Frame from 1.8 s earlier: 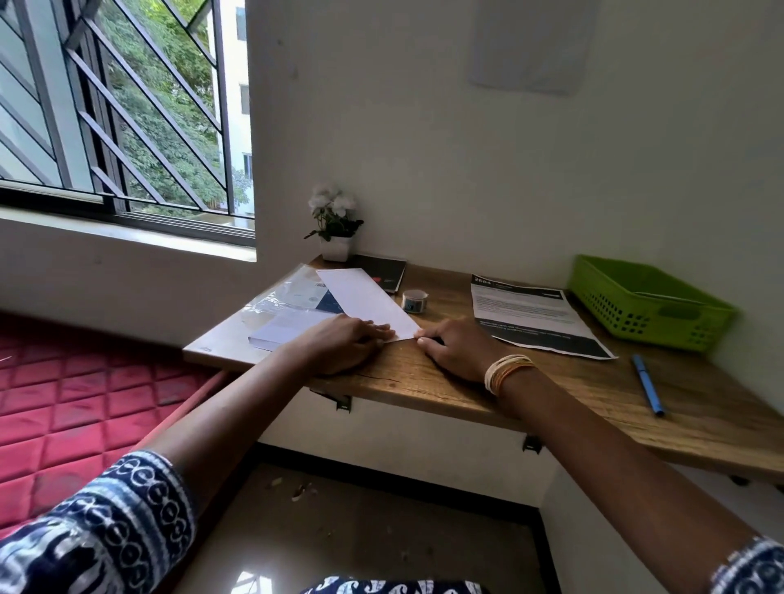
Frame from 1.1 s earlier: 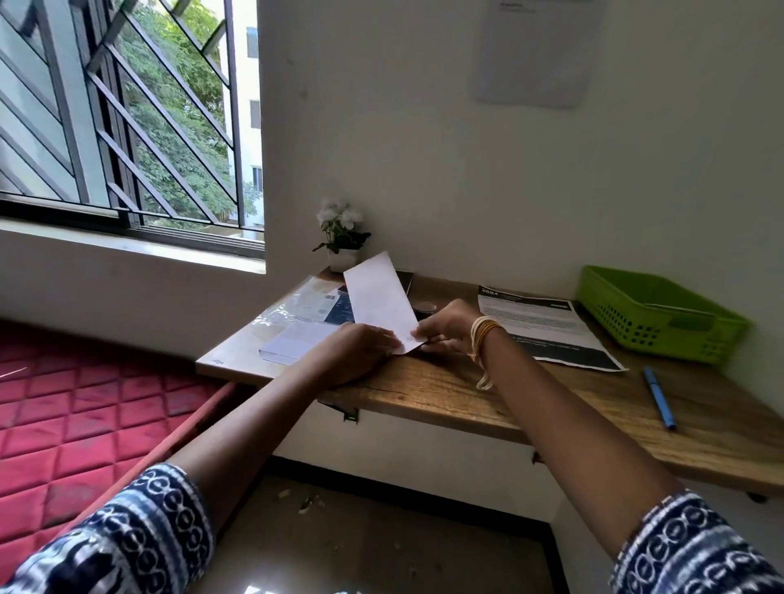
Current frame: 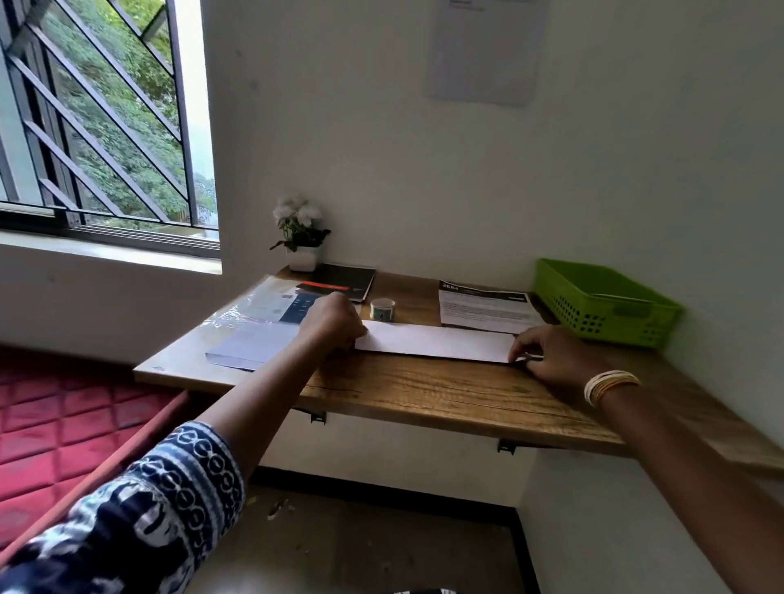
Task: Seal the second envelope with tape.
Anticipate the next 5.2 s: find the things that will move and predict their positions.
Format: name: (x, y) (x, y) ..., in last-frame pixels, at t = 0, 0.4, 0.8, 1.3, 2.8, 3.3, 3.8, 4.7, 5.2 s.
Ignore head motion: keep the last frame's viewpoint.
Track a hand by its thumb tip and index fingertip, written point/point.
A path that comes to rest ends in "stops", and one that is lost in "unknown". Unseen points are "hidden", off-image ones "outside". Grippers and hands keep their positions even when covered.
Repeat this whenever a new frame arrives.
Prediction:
small tape roll: (382, 310) (384, 308) (388, 301) (390, 292) (397, 295) stops
left hand: (364, 329)/(358, 327) (379, 305)/(383, 298) (390, 307)/(388, 305) (388, 280)/(394, 296) (391, 307)/(398, 304) (387, 309)/(397, 303) (390, 307)/(396, 306) stops
right hand: (526, 366)/(509, 365) (453, 334)/(439, 329) (403, 313)/(396, 296) (392, 305)/(393, 278) (406, 294)/(407, 283) (406, 295)/(408, 294) (409, 293)/(410, 294) (408, 300)/(408, 295) (405, 303)/(407, 302)

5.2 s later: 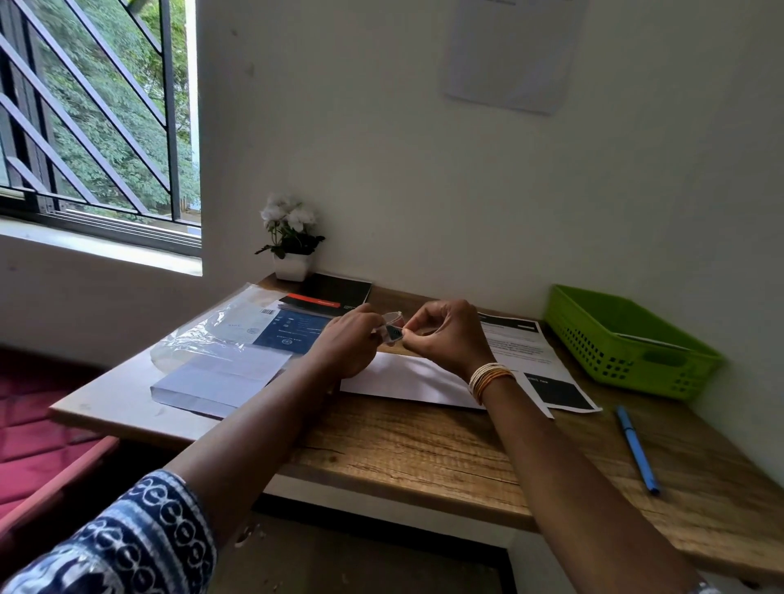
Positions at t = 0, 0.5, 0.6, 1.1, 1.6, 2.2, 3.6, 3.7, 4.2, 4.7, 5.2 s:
small patterned piece of tape: hidden (397, 332) (396, 329) (395, 330) (396, 326) (416, 318) (511, 353) (513, 353) (516, 346) stops
left hand: (383, 333)/(386, 333) (386, 331)/(391, 326) (384, 327)/(389, 324) (387, 327)/(391, 336) (380, 327)/(391, 332) (383, 315)/(379, 310) (477, 383)/(452, 355) (477, 379)/(452, 355) (477, 371)/(452, 349) (477, 369)/(452, 348) (481, 364)/(459, 343)
right hand: (402, 334)/(406, 333) (405, 333)/(407, 330) (404, 329)/(408, 325) (398, 330)/(401, 326) (403, 325)/(408, 324) (428, 328)/(420, 313) (510, 350)/(514, 353) (512, 348)/(516, 354) (518, 342)/(525, 348) stops

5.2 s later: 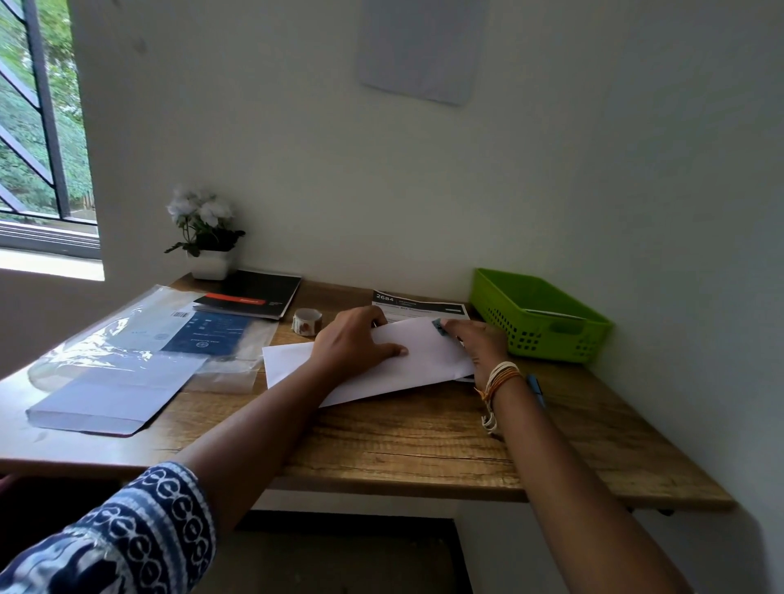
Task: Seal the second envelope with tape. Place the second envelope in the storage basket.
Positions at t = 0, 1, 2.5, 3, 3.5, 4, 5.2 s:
white envelope: (374, 367) (370, 367) (550, 293) (564, 297) (555, 312) stops
black and white printed sheet: (418, 307) (418, 307) (418, 307) (418, 307) (418, 307) (460, 350) (390, 367)
small patterned piece of tape: (440, 326) (436, 325) (509, 264) hidden hidden hidden hidden
left hand: (406, 348)/(385, 330) (402, 351)/(380, 333) (524, 301)/(517, 302) (526, 286)/(513, 287) (483, 317)/(474, 317) (429, 381)/(435, 374) (310, 340)/(298, 294)
right hand: (439, 321)/(444, 326) (438, 336)/(437, 326) (548, 295)/(556, 297) (559, 300)/(555, 295) (535, 285)/(537, 286) (466, 365)/(480, 352) (351, 360)/(345, 339)

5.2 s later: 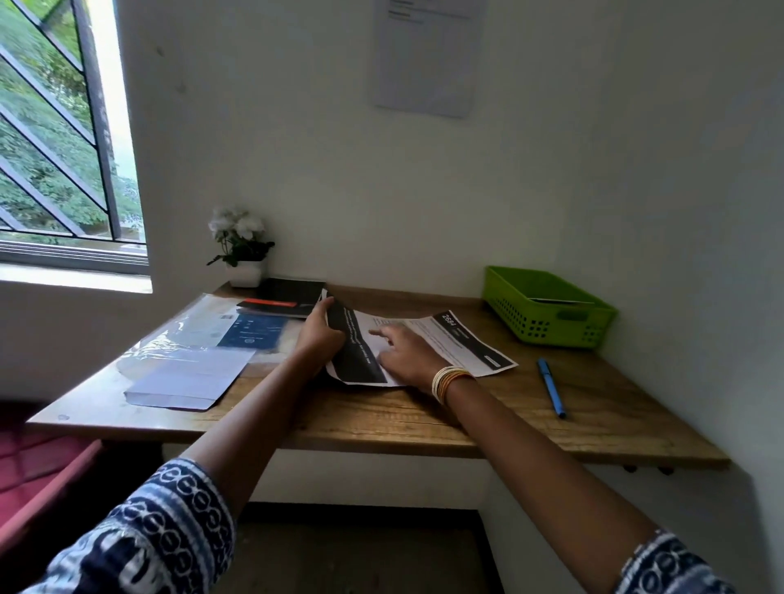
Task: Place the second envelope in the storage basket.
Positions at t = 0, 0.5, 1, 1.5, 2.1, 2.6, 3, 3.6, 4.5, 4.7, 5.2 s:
black and white printed sheet: (416, 339) (411, 347) (415, 349) (421, 348) (422, 340) (415, 340) (418, 339) (416, 338) (429, 329) (429, 331) (418, 350)
left hand: (341, 334)/(328, 295) (337, 301)/(322, 293) (374, 300)/(388, 309) (384, 337)/(370, 310) (373, 325)/(361, 310) (371, 301)/(366, 293) (404, 344)/(413, 338) (396, 324)/(381, 316) (424, 328)/(427, 322) (422, 333)/(424, 327) (414, 357)/(417, 337)
right hand: (378, 350)/(371, 332) (417, 347)/(426, 339) (412, 330)/(405, 337) (425, 315)/(417, 314) (395, 351)/(388, 346) (404, 326)/(395, 338) (430, 335)/(430, 320) (427, 350)/(424, 338) (440, 332)/(444, 326) (447, 340)/(450, 334) (429, 340)/(429, 333)

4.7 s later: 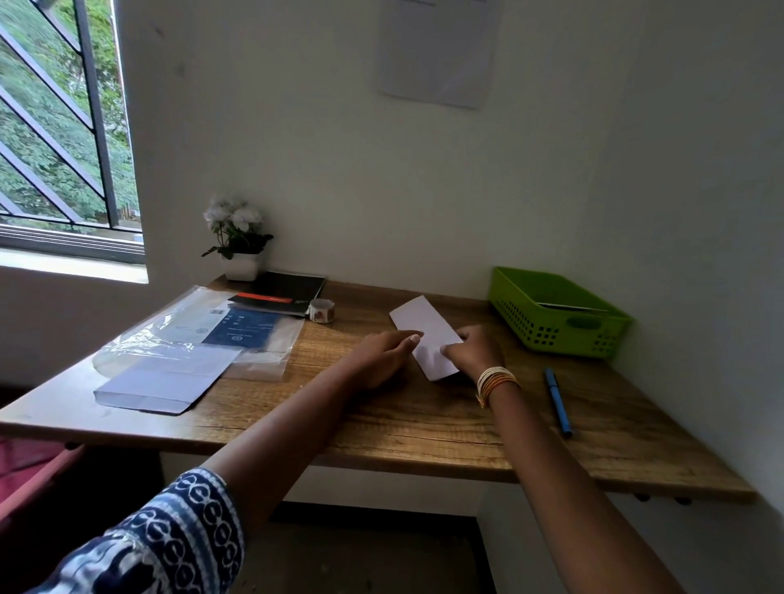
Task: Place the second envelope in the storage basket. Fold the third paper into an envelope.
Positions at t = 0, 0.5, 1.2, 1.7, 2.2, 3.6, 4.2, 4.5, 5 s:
white envelope: (169, 378) (169, 378) (169, 378) (169, 378) (188, 377) (282, 273) (309, 324) (292, 322) (273, 333)
black and white printed sheet: (428, 336) (415, 356) (409, 358) (425, 348) (437, 385) stops
left hand: (420, 337)/(423, 330) (411, 362)/(416, 340) (385, 355)/(378, 330) (376, 364)/(373, 363) (221, 397)/(219, 342) (211, 287)/(206, 287) (231, 334)/(218, 330) (195, 301)/(177, 313) (294, 341)/(278, 322)
right hand: (448, 345)/(451, 338) (428, 344)/(428, 337) (416, 366)/(424, 343) (402, 352)/(423, 338) (249, 382)/(259, 364) (361, 217)/(364, 220) (392, 306)/(396, 303) (370, 348)/(373, 335) (344, 349)/(340, 346)

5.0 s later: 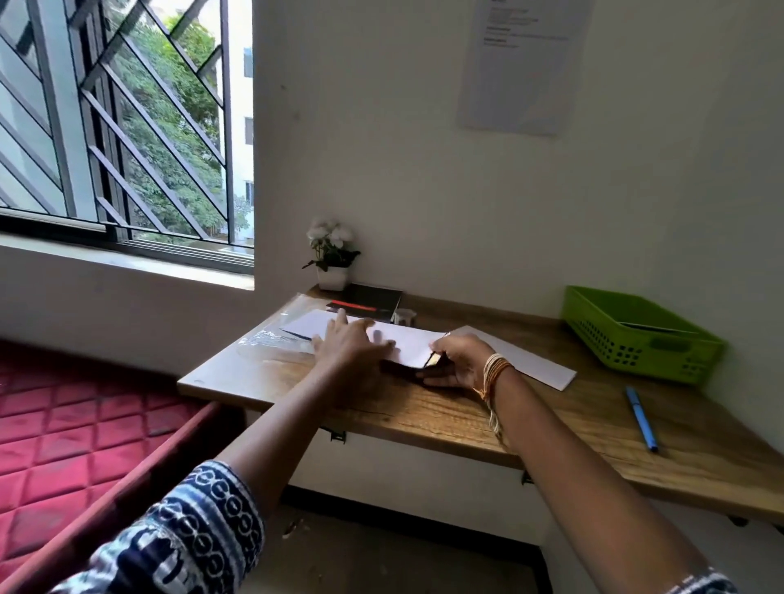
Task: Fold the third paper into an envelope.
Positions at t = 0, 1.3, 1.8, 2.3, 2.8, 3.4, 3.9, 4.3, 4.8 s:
white envelope: (371, 334) (347, 327) (349, 328) stops
black and white printed sheet: (514, 356) (501, 347) (515, 349) (500, 374) (472, 364) (451, 362) (437, 361) (435, 357) (424, 358)
left hand: (387, 343)/(371, 325) (406, 349)/(406, 348) (400, 348)/(400, 341) (400, 347)/(399, 350) (408, 349)/(405, 352) stops
right hand: (431, 352)/(427, 349) (481, 347)/(509, 334) (491, 348)/(507, 336) (472, 370)/(463, 353) (458, 369)/(454, 379) (460, 367)/(460, 365) (423, 354)/(429, 346) (434, 354)/(437, 347) (423, 356)/(427, 344)

